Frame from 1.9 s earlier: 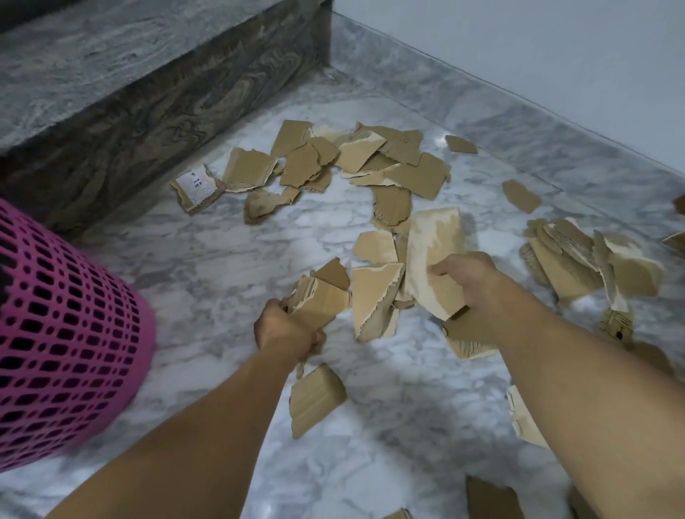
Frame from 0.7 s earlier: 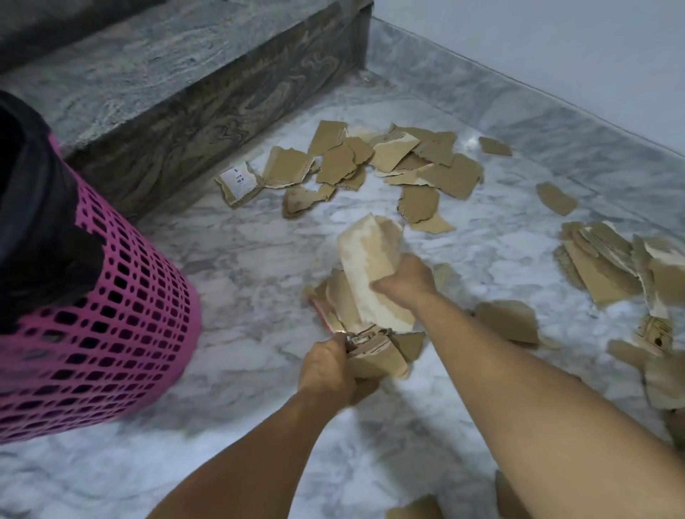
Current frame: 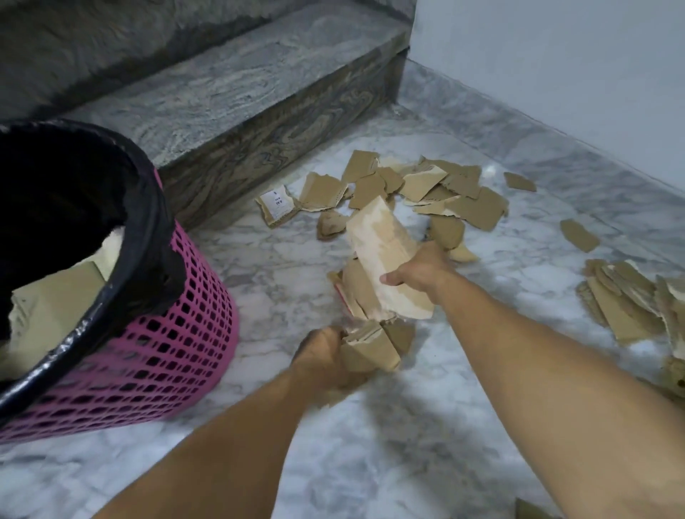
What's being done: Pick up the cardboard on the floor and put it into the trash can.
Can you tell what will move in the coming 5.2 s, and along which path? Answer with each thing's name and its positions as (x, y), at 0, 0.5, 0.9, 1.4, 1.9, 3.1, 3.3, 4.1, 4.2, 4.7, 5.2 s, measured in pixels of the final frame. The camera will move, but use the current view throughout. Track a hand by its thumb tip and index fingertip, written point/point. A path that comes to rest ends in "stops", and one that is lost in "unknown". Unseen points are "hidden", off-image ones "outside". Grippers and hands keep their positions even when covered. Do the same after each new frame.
bunch of brown cardboard scraps: (369, 350) (305, 184) (16, 120) outside stops
cardboard bunch with long pale piece: (380, 262) (418, 78) outside (134, 272) stops
cardboard bunch with white label: (280, 204) (280, 204) (280, 204) (280, 204) (280, 204) (294, 194) (313, 203) (334, 227) (334, 224) (333, 223) (352, 230)
cardboard bunch with clear tape: (423, 184) (423, 184) (423, 184) (423, 184) hidden (428, 190) (426, 198) (414, 237) (411, 239) (409, 215) (440, 238)
left hand: (366, 375)/(359, 353) (268, 224)/(255, 175) outside outside (176, 130)/(147, 128) (342, 202)/(301, 177) (363, 223)/(340, 188) (390, 241)/(343, 207) (390, 238)/(344, 205) (389, 241)/(344, 204) (375, 247)/(341, 198)
right hand: (376, 280)/(404, 264) (400, 72)/(447, 57) outside outside/(62, 141) (282, 153)/(298, 154) (431, 241)/(434, 176) (429, 244)/(425, 188) (381, 184)/(378, 161) (367, 175)/(375, 158) (384, 170)/(392, 163) (431, 228)/(471, 205)

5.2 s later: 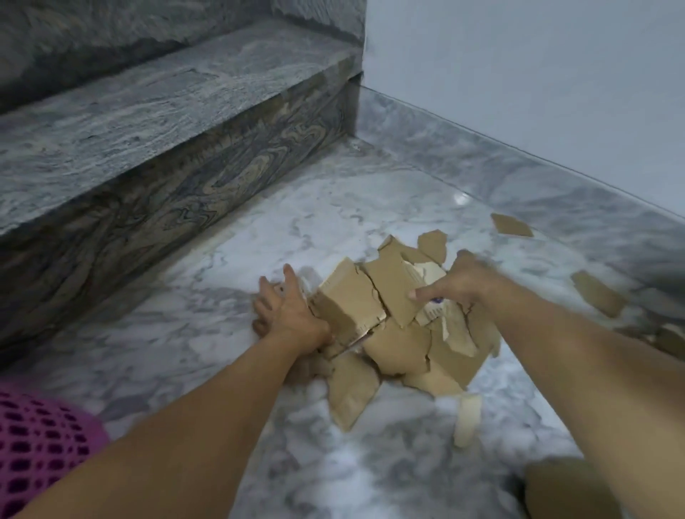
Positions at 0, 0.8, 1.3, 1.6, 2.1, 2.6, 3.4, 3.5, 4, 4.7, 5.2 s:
cardboard bunch with white label: (300, 310) (334, 357) (289, 354) (244, 266) outside outside stops
cardboard bunch with clear tape: (423, 316) (409, 369) (437, 392) (410, 327) outside outside stops
small bunch of tan cardboard scraps: hidden hidden (282, 443) (282, 443) (282, 443) (282, 443) (282, 443) (282, 443) (282, 443) (282, 443) (301, 433)
left hand: (335, 330)/(285, 264) (368, 349)/(338, 303) (290, 340)/(276, 328) (198, 237)/(173, 214) unknown
right hand: (409, 300)/(458, 260) (410, 372)/(420, 335) (440, 399)/(457, 352) (398, 340)/(416, 282) unknown

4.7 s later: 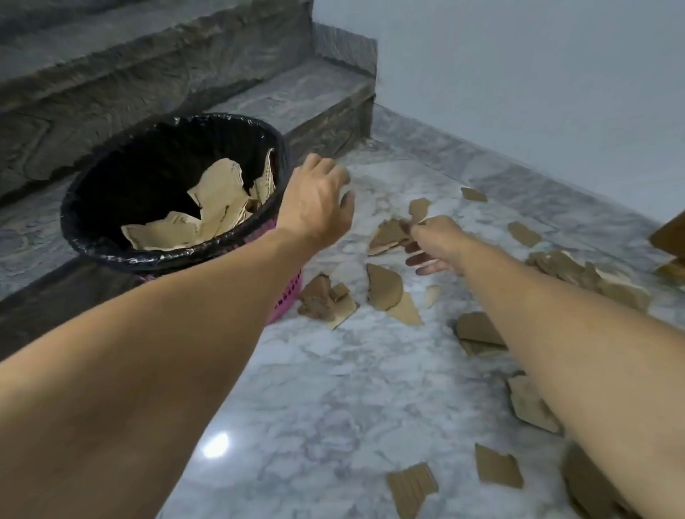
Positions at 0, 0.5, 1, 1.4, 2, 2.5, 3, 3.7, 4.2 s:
small bunch of tan cardboard scraps: (326, 301) (336, 299) (341, 306) (335, 313) (312, 329) (313, 344) (347, 268) (404, 232) (408, 227)
small stack of brown cardboard scraps: (391, 292) (387, 291) (387, 290) (396, 288) (365, 303) (366, 303) (395, 245) (414, 211) (452, 193)
left hand: (348, 188)/(341, 184) (346, 326)/(334, 276) (352, 326)/(348, 293) (338, 307)/(338, 290) (311, 314)/(313, 301) (317, 336)/(311, 319) (351, 266)/(348, 258) (399, 232)/(387, 228) (404, 228)/(392, 229)
right hand: (399, 221)/(407, 235) (383, 288)/(424, 289) (388, 293)/(406, 279) (383, 284)/(395, 275) (358, 308)/(366, 290) (364, 303)/(368, 289) (400, 255)/(405, 245) (422, 219)/(421, 212) (457, 203)/(465, 186)

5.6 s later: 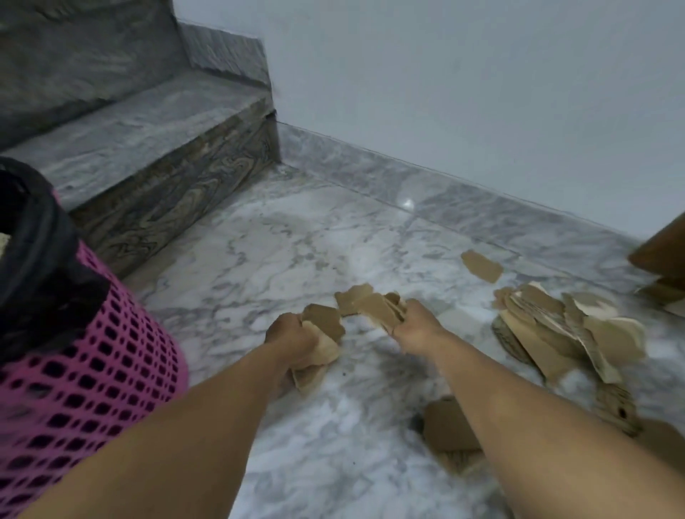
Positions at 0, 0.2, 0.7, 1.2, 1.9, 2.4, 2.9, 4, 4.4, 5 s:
small bunch of tan cardboard scraps: (318, 342) (292, 339) (303, 345) (286, 275) (248, 197) stops
small stack of brown cardboard scraps: (377, 308) (346, 299) (337, 313) (332, 193) outside hidden hidden hidden hidden hidden
cardboard bunch with pointed brown piece: (452, 431) (452, 431) (452, 431) (452, 431) (452, 431) (452, 431) (452, 431) (452, 431) (480, 429) (492, 409)
cardboard bunch with rounded pale piece: hidden hidden hidden outside outside outside outside outside outside (637, 449)
left hand: (308, 327)/(297, 326) (280, 330)/(269, 324) (284, 337)/(266, 328) (235, 258)/(228, 251) outside outside (95, 195)/(54, 179) (492, 422)/(485, 377) (490, 458)/(476, 397) (500, 444)/(479, 382)
right hand: (382, 326)/(395, 317) (354, 314)/(367, 301) (347, 324)/(348, 301) (332, 232)/(351, 208) outside outside (298, 233)/(317, 197) (578, 504)/(575, 463) outside/(558, 485) (633, 456)/(645, 413)

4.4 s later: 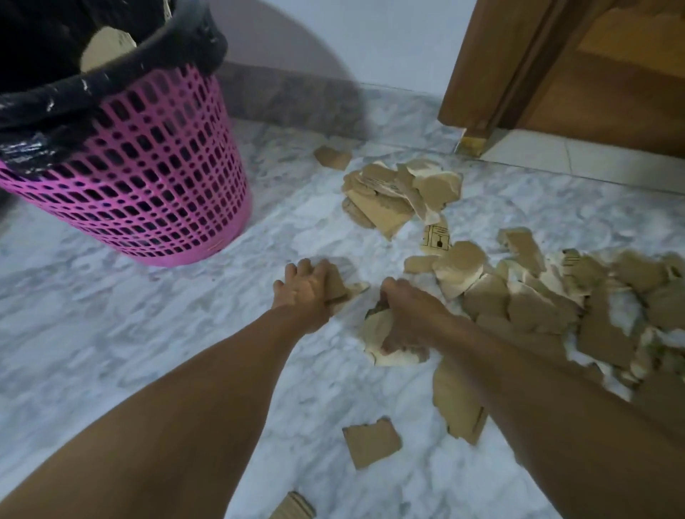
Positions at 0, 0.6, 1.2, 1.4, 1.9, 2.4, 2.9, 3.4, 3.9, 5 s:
cardboard bunch with pointed brown piece: (334, 287) (345, 271) (365, 214) (377, 186) (377, 198) (375, 194) (373, 218) (354, 241) (286, 112) outside
cardboard bunch with rounded pale piece: (390, 336) (446, 265) (431, 224) (428, 197) (427, 203) (425, 205) (414, 235) (401, 242) (433, 86) (85, 52)
left hand: (339, 304)/(326, 263) (350, 292)/(329, 253) (361, 244)/(349, 211) (376, 211)/(361, 176) (370, 222)/(366, 145) (371, 215)/(370, 164) (372, 239)/(356, 201) (345, 278)/(332, 248) (258, 153)/(251, 104) outside
right hand: (383, 355)/(386, 304) (441, 269)/(453, 238) (430, 229)/(437, 168) (429, 206)/(439, 156) (424, 212)/(428, 143) (421, 215)/(415, 164) (410, 250)/(409, 199) (388, 251)/(395, 232) (411, 97)/(430, 74) outside

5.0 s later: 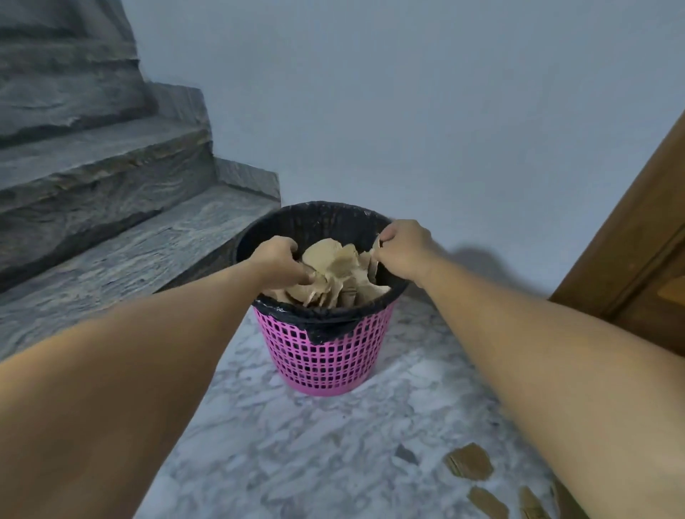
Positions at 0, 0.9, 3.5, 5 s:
cardboard bunch with pointed brown piece: (305, 289) (391, 302) hidden hidden
cardboard bunch with rounded pale piece: (359, 280) (446, 304) hidden hidden
bunch of torn printed cardboard pieces: outside outside (594, 515) outside
left hand: (317, 276)/(303, 254) (401, 291)/(355, 261) (523, 473)/(522, 469) outside
right hand: (379, 251)/(383, 246) (509, 312)/(515, 301) outside outside

